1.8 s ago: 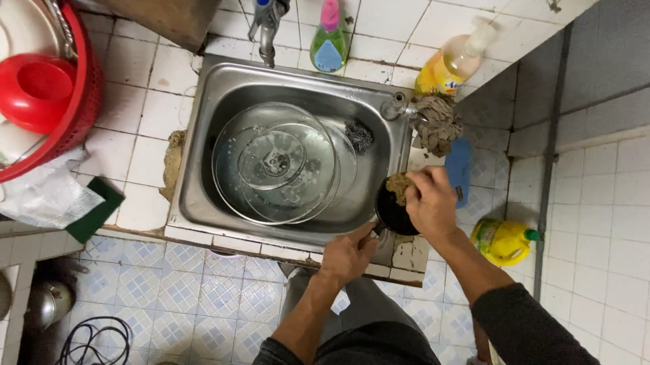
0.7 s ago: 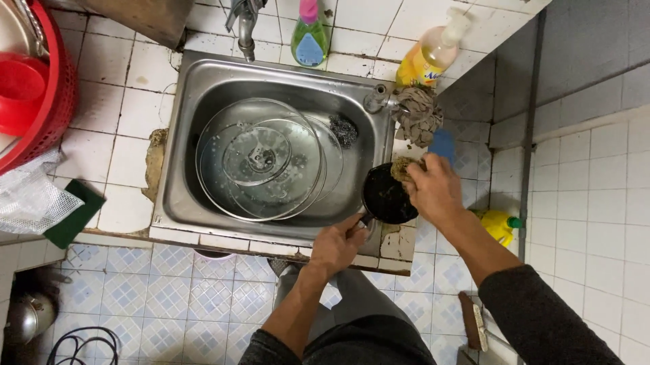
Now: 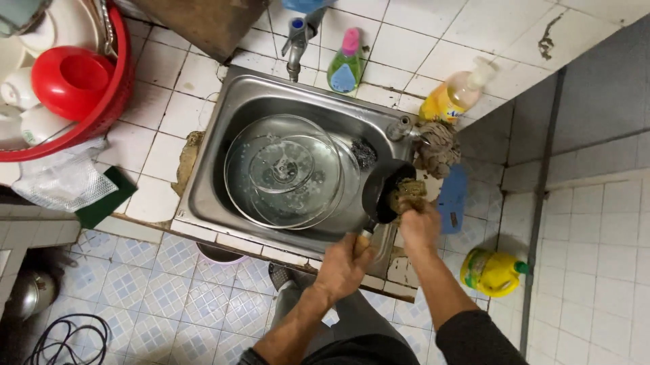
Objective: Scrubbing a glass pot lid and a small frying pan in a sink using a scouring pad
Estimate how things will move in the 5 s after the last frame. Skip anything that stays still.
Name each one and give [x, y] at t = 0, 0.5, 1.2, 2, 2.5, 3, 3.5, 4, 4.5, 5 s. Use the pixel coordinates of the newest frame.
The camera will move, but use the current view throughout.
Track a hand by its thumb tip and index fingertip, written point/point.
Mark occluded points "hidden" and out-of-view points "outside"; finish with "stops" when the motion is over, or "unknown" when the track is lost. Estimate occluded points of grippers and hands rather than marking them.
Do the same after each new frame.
small black frying pan with wooden handle: [387, 194] [372, 176] [359, 168] [364, 162] [372, 153] [369, 165] [366, 175] [374, 185] [381, 189] [373, 202]
brown scouring pad: [408, 195] [397, 167] [369, 147] [367, 157] [377, 176] [402, 182] [407, 148] [400, 149] [419, 163] [366, 156]
left hand: [371, 249]/[365, 251] [357, 240]/[349, 242] [374, 241]/[365, 239] [366, 235]/[356, 233] [358, 231]/[355, 227] [375, 249]/[375, 240] [371, 255]/[363, 254] [363, 265]/[361, 261] [365, 266]/[364, 264] [361, 272]/[370, 260]
right hand: [407, 210]/[401, 198] [387, 169]/[398, 163] [369, 165]/[362, 140] [359, 161]/[363, 145] [357, 188]/[366, 169] [383, 180]/[423, 167] [393, 149]/[416, 136] [403, 135]/[402, 127] [412, 149]/[405, 152] [373, 161]/[373, 167]

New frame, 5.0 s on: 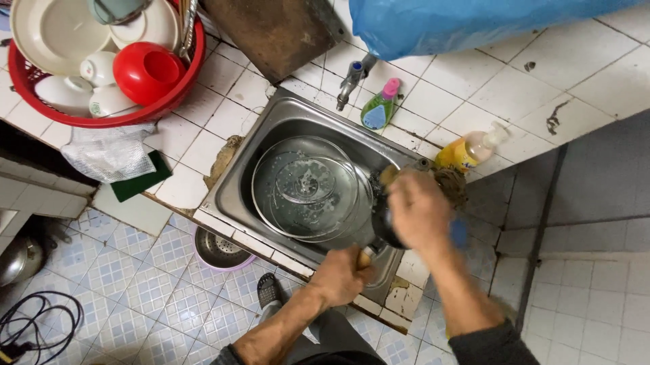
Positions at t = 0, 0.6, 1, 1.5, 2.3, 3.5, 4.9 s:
small black frying pan with wooden handle: [387, 219] [385, 235] [399, 202] [383, 215] [395, 235] [395, 188] [376, 190]
brown scouring pad: [389, 177] [378, 195] [370, 207] [398, 199] [422, 204] [391, 212] [354, 208]
left hand: [366, 280]/[375, 271] [372, 273]/[365, 276] [378, 267]/[374, 269] [374, 281]/[368, 282] [348, 288]/[341, 282] [379, 265]/[381, 256] [368, 282]/[362, 278]
right hand: [395, 183]/[392, 189] [377, 232]/[370, 219] [377, 214]/[373, 209] [406, 181]/[403, 170] [393, 176]/[390, 204] [384, 205]/[383, 202] [361, 214]/[352, 216]

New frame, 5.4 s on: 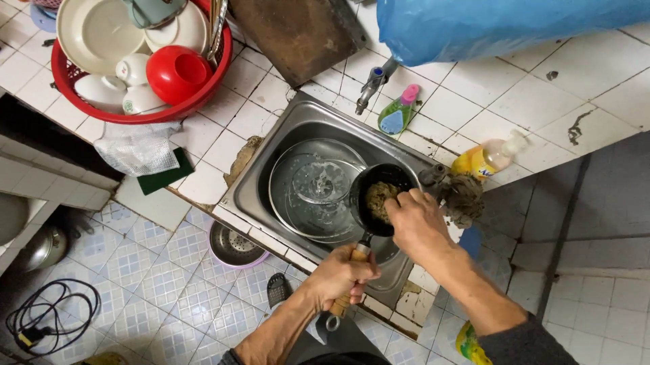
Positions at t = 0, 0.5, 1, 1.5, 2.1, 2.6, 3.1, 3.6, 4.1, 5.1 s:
small black frying pan with wooden handle: [383, 203] [382, 209] [378, 205] [389, 218] [402, 222] [407, 242] [392, 220] [386, 208] [387, 179] [403, 187]
brown scouring pad: [382, 200] [385, 193] [401, 196] [397, 182] [403, 174] [379, 222] [419, 218] [385, 211] [371, 210] [393, 230]
left hand: [376, 275]/[370, 272] [386, 281]/[374, 273] [377, 278]/[370, 273] [380, 292]/[383, 281] [384, 295]/[386, 290] [383, 300]/[376, 260] [385, 290]/[386, 281] [383, 277]/[377, 272] [395, 257]/[384, 253] [398, 266]/[389, 253]
right hand: [409, 222]/[394, 209] [402, 207]/[391, 189] [419, 201]/[412, 190] [403, 198]/[403, 181] [422, 185]/[415, 188] [410, 200]/[385, 200] [423, 219]/[428, 209] [392, 228]/[377, 216] [362, 212]/[385, 205] [385, 219]/[394, 226]

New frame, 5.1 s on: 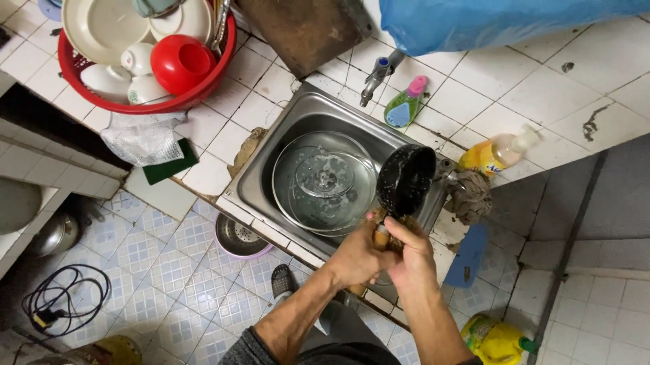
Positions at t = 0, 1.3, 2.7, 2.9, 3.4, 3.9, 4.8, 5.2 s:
small black frying pan with wooden handle: [405, 181] [401, 185] [406, 188] [414, 186] [385, 162] [346, 149] [324, 140] [335, 151]
brown scouring pad: [394, 225] [405, 234] [400, 234] [409, 235] [417, 221] [411, 227] stops
left hand: [398, 261]/[389, 248] [389, 276]/[394, 254] [384, 271]/[369, 267] [392, 265]/[378, 264] [354, 209]/[377, 242] [345, 201]/[356, 203] [357, 200]/[352, 186] [348, 209]/[346, 199]
right hand: [387, 213]/[395, 220] [393, 227]/[382, 221] [392, 223]/[380, 218] [401, 227]/[387, 219] [409, 222]/[406, 227] [382, 229]/[409, 231] [404, 232]/[413, 227] [404, 229]/[419, 227]

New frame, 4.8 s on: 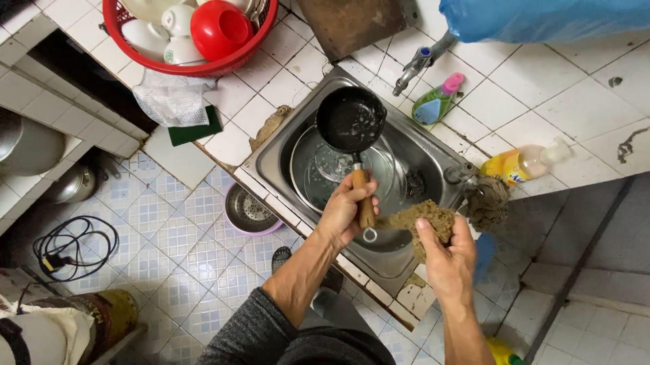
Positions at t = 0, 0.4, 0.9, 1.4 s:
small black frying pan with wooden handle: [351, 122] [360, 135] [364, 148] [328, 146]
brown scouring pad: [427, 225] [423, 225] [384, 225] [384, 225]
left hand: [375, 185]/[372, 172] [365, 193]/[364, 184] [351, 196]/[350, 193] [314, 197]/[311, 196]
right hand: [418, 222]/[428, 220] [416, 223]/[431, 223] [428, 119]/[443, 116] [387, 181]/[398, 183]

